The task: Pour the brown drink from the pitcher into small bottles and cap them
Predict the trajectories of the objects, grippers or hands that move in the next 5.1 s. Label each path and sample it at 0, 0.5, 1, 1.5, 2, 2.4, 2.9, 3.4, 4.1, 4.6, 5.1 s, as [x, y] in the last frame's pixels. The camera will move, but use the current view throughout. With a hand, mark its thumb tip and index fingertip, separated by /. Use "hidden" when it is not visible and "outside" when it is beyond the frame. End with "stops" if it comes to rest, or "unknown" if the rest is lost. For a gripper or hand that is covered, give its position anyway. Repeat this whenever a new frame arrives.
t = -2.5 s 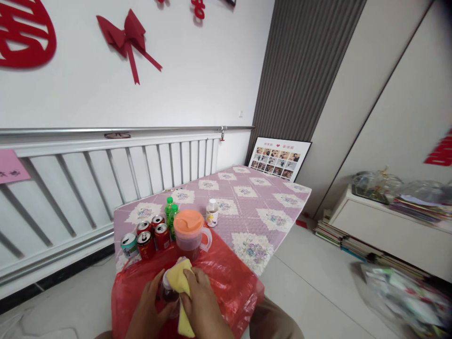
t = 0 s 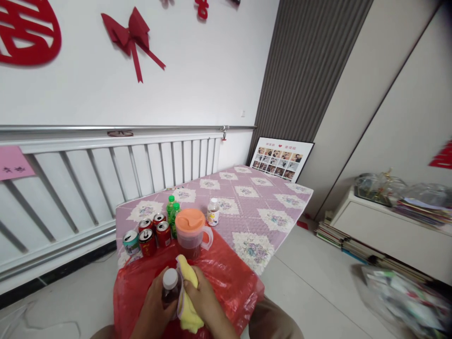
yellow cloth: [188, 296] [190, 304] [185, 297] [187, 297] [186, 301] [182, 293] [185, 302] [185, 305] [185, 302] [181, 294] [184, 289]
left hand: [179, 293]/[173, 273] [176, 292]/[169, 273] [173, 297]/[170, 272] [171, 299]/[166, 274] [168, 303]/[168, 274] [169, 298]/[167, 273] [171, 293]/[162, 273] [170, 296]/[164, 268] [168, 300]/[158, 265] [171, 295]/[163, 264] [168, 301]/[162, 268]
right hand: [187, 280]/[183, 271] [188, 290]/[184, 282] [186, 285]/[187, 266] [187, 282]/[187, 267] [187, 287]/[184, 272] [186, 284]/[187, 264] [184, 289]/[185, 273] [184, 291]/[183, 276] [184, 288]/[184, 273] [181, 287]/[185, 268] [184, 279]/[187, 264]

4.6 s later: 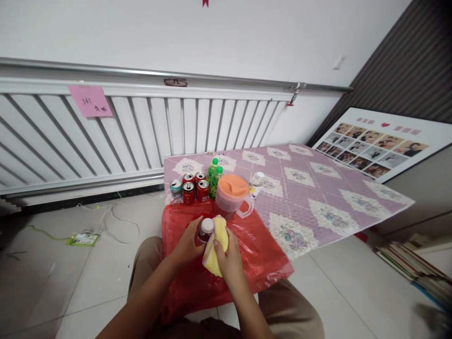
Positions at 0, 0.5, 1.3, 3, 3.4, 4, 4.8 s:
yellow cloth: [216, 246] [220, 244] [215, 243] [224, 236] [200, 225] [216, 243] [211, 247]
clear bottle with white cap: [206, 233] [205, 234] [204, 236] [203, 233] [196, 236] [203, 234] [203, 231]
right hand: [217, 241]/[222, 227] [222, 236]/[225, 225] [218, 238]/[223, 224] [226, 229]/[231, 216] [202, 226]/[201, 209] [218, 231]/[217, 223] [217, 239]/[221, 225]

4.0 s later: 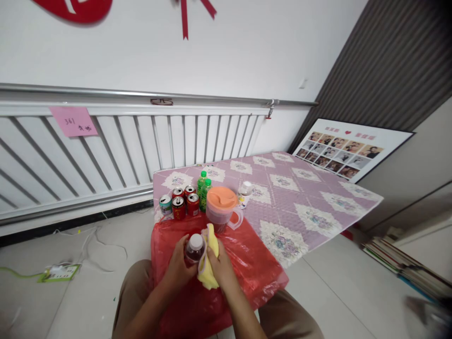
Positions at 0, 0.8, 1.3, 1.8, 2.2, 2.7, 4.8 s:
yellow cloth: [209, 258] [206, 263] [216, 273] [228, 295] [240, 265] [244, 264] [244, 264]
clear bottle with white cap: [194, 250] [195, 248] [191, 244] [187, 240] [197, 251] [227, 294] [259, 194]
right hand: [208, 246]/[208, 237] [209, 255]/[212, 239] [220, 247]/[206, 248] [234, 273]/[227, 268] [244, 267]/[246, 251] [224, 330]/[214, 267] [251, 204]/[255, 200]

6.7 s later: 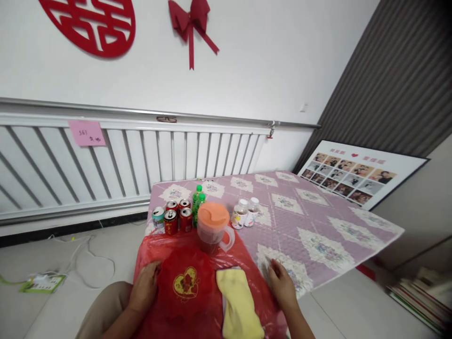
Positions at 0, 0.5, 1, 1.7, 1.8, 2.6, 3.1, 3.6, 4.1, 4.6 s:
small green bottle: [199, 208] [199, 208] [199, 208] [199, 208] [199, 208] [204, 198] [209, 186] [182, 240] [187, 269] [194, 269]
green bottle cap: [202, 197] [202, 197] [202, 197] [202, 197] [202, 197] [206, 190] [200, 175] [158, 222] [185, 249] [191, 253]
right hand: [268, 265]/[269, 260] [273, 279]/[274, 273] [275, 277]/[276, 274] [275, 277]/[274, 273] [275, 277]/[273, 273] [276, 277]/[272, 272] [277, 277]/[272, 275] [274, 279]/[274, 274] [259, 292]/[261, 284] [187, 256]/[192, 244]

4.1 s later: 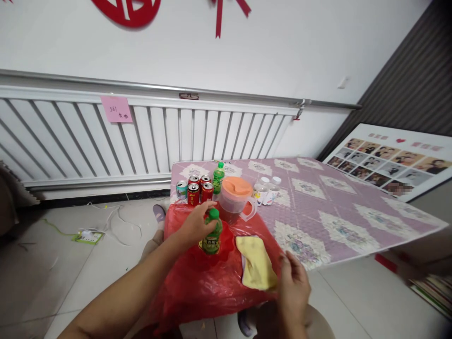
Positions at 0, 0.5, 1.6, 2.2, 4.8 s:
small green bottle: [211, 234] [217, 234] hidden [220, 230] [219, 229]
green bottle cap: [213, 214] [220, 216] stops
right hand: [282, 256]/[283, 252] [218, 216]/[221, 209] [219, 214]/[224, 213] [220, 214]/[227, 207] [219, 217]/[224, 212]

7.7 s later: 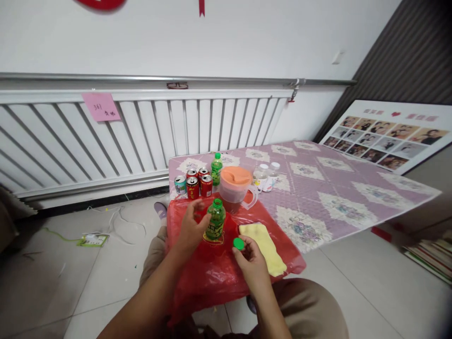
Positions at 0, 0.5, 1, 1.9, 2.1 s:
green bottle cap: [239, 244] [204, 262] [181, 228] [184, 218] hidden
left hand: [209, 217]/[206, 204] [205, 269]/[207, 261] [182, 233]/[185, 225] [185, 220]/[186, 213] [201, 226]/[195, 206]
right hand: [234, 246]/[237, 238] [212, 272]/[201, 262] [202, 265]/[197, 253] [199, 277]/[191, 268] [199, 278]/[191, 267]

